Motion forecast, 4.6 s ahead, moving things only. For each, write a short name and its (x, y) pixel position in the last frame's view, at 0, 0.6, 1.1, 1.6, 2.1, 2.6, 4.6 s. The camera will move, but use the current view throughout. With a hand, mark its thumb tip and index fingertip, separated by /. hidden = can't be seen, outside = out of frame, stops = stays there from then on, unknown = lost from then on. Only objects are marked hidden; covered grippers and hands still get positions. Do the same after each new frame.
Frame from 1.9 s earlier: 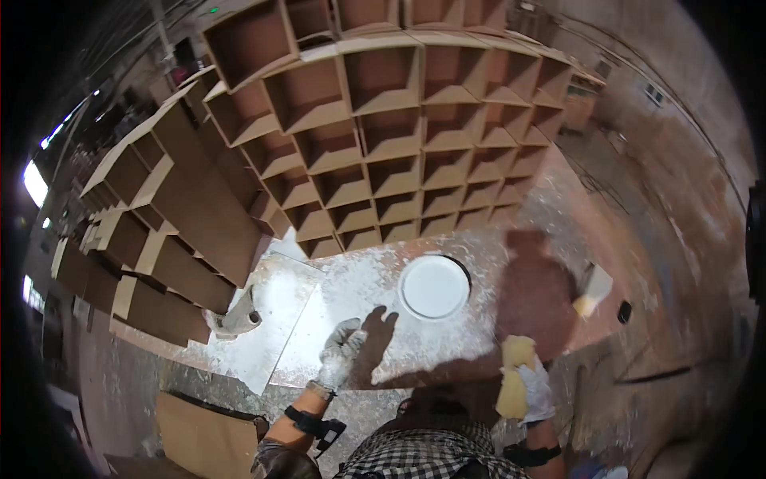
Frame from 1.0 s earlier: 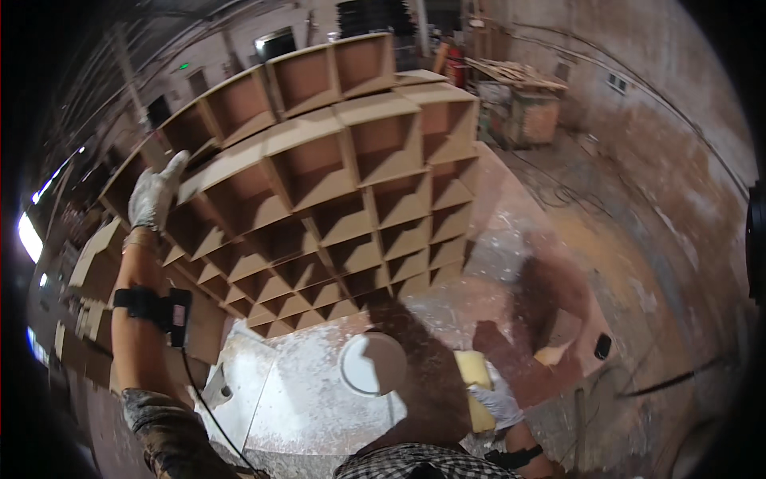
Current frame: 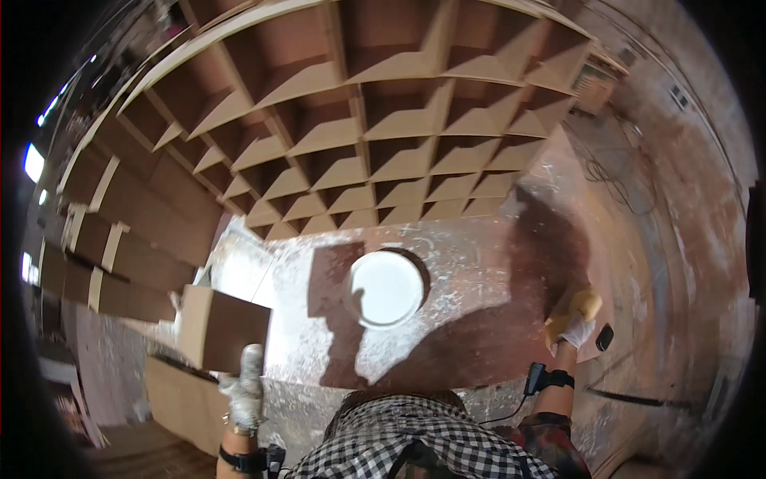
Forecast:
small open wooden box: (223, 329) (265, 398) (288, 397) (390, 377) (413, 370) (422, 367) (416, 374)
yellow sponge: (574, 314) (566, 276) (547, 299) (465, 274) (411, 280) (436, 286) (444, 368)
left hand: (252, 349)/(238, 339) (296, 415)/(289, 407) (308, 415)/(297, 403) (382, 405)/(383, 391) (404, 396)/(404, 381) (415, 390)/(412, 374) (411, 390)/(409, 369)
right hand: (577, 310)/(585, 311) (553, 281)/(566, 274) (548, 285)/(549, 280) (462, 261)/(462, 225) (419, 292)/(402, 288) (426, 280)/(411, 268) (420, 356)/(418, 356)

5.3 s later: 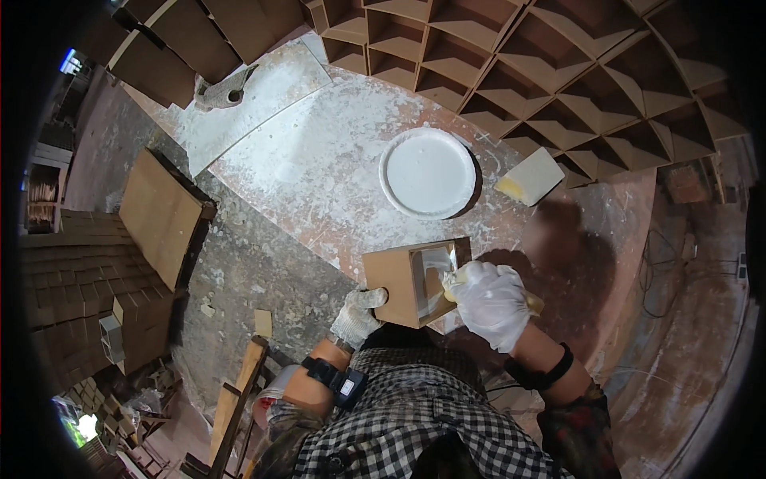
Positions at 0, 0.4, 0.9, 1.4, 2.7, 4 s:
yellow sponge: (469, 287) (444, 305) (438, 301) (455, 258) (481, 336) (513, 307)
left hand: (382, 293)/(392, 275) (381, 292)/(391, 277) (385, 292)/(393, 275) (389, 288)/(396, 269) (399, 278)/(406, 266) (397, 279)/(403, 266)
right hand: (459, 297)/(453, 286) (443, 314)/(432, 292) (443, 318)/(439, 301) (465, 272)/(461, 263) (448, 315)/(444, 323) (467, 261)/(470, 260)

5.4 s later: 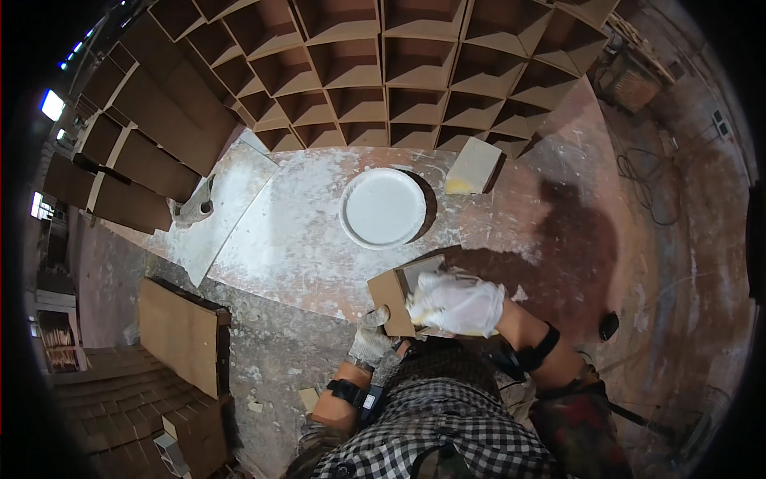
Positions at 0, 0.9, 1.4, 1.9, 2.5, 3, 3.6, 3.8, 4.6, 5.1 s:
small open wooden box: (405, 297) (410, 297) (417, 294) (427, 292) (444, 298) (524, 327) (584, 397) (598, 392) (652, 344) (666, 355)
yellow sponge: (419, 307) (427, 318) (458, 266) (530, 298) (507, 311) (557, 379) (621, 429) (607, 444) (650, 407) (670, 404)
left hand: (384, 310)/(397, 295) (384, 307)/(396, 297) (385, 301)/(396, 291) (403, 293)/(410, 284) (416, 298)/(424, 288) (510, 332)/(512, 313) (579, 392)/(584, 370) (591, 394)/(593, 372) (636, 358)/(641, 333) (659, 358)/(658, 347)
right hand: (424, 315)/(418, 306) (428, 327)/(427, 319) (467, 279)/(460, 270) (474, 319)/(479, 309) (505, 283)/(501, 265) (548, 392)/(551, 382) (634, 418)/(638, 400) (619, 432)/(629, 417) (660, 401)/(670, 393) (660, 408)/(672, 402)

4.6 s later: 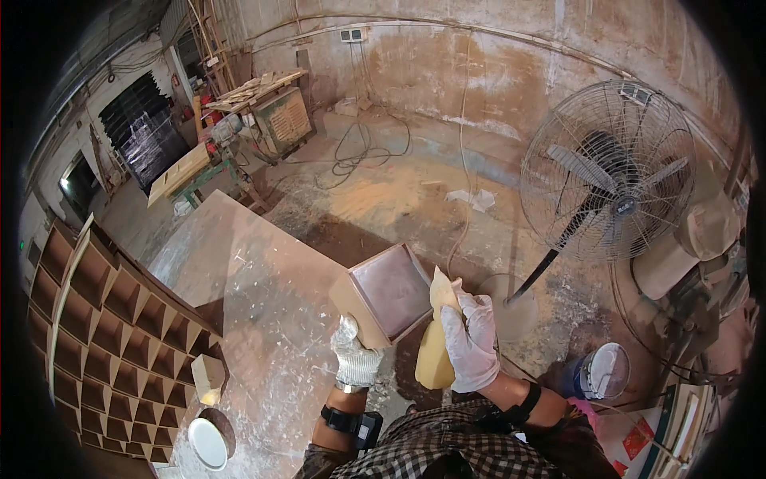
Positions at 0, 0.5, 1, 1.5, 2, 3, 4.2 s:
small open wooden box: (383, 296) (417, 267) (472, 241) (435, 267) (423, 277) (441, 295) (374, 239)
yellow sponge: (438, 333) (481, 271) (542, 237) (548, 230) (498, 240) (487, 253) (391, 190)
large pedestal fan with wire cage: (608, 177) (608, 177) (608, 177) (608, 177) (608, 177) (608, 177) (522, 183)
left hand: (382, 328)/(360, 312) (402, 291)/(400, 280) (448, 258)/(447, 252) (452, 290)/(439, 272) (447, 294)/(432, 279) (458, 312)/(443, 303) (421, 265)/(406, 257)
right hand: (443, 312)/(443, 290) (481, 288)/(477, 270) (539, 260)/(534, 238) (545, 232)/(545, 211) (497, 226)/(489, 209) (514, 235)/(494, 230) (608, 266)/(604, 263)

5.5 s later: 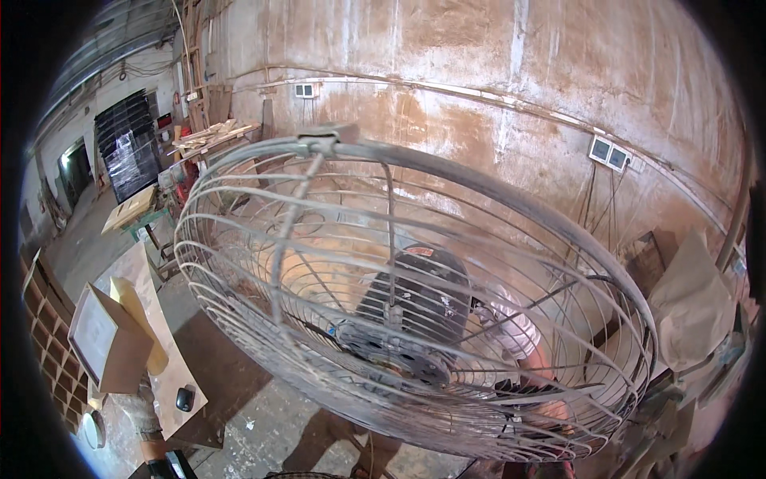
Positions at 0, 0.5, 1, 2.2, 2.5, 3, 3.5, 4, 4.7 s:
small open wooden box: (110, 340) (118, 339) (148, 379) (119, 419) (119, 430) (127, 442) (118, 453) (118, 470) (119, 466)
yellow sponge: (136, 319) (146, 323) (178, 357) (122, 368) (106, 392) (117, 421) (107, 440) (103, 432) (99, 432)
left hand: (135, 372)/(126, 365) (143, 377)/(138, 368) (173, 411)/(172, 403) (110, 433)/(115, 425) (110, 437)/(119, 434) (121, 451)/(129, 447) (114, 462)/(121, 456) unknown

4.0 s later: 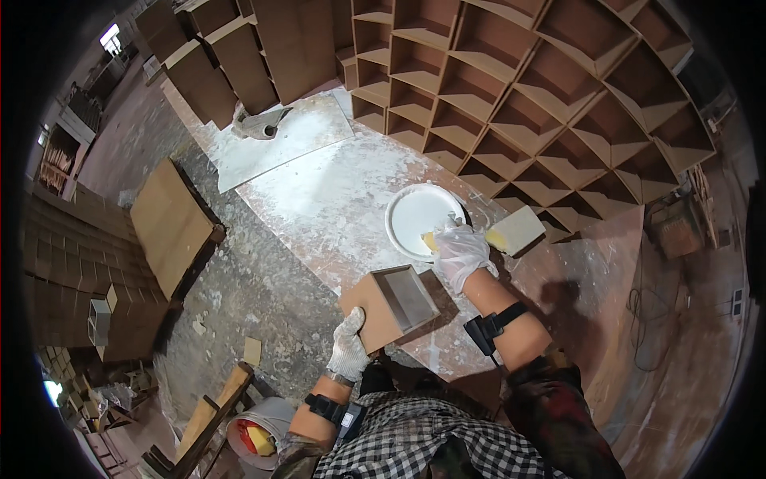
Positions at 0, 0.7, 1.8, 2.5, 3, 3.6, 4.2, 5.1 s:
yellow sponge: (438, 244) (454, 275) (422, 319) (407, 321) (444, 284) (455, 291) (450, 344) (461, 323)
left hand: (355, 310)/(366, 301) (376, 312)/(384, 301) (377, 312)/(386, 301) (367, 308)/(382, 301) (362, 305)/(370, 297) (359, 298)/(366, 290) (359, 301)/(371, 293) (355, 308)/(365, 298)
right hand: (443, 250)/(443, 235) (451, 257)/(445, 243) (425, 314)/(423, 282) (420, 333)/(405, 304) (451, 288)/(444, 264) (456, 282)/(450, 259) (447, 340)/(444, 314) (462, 322)/(467, 299)

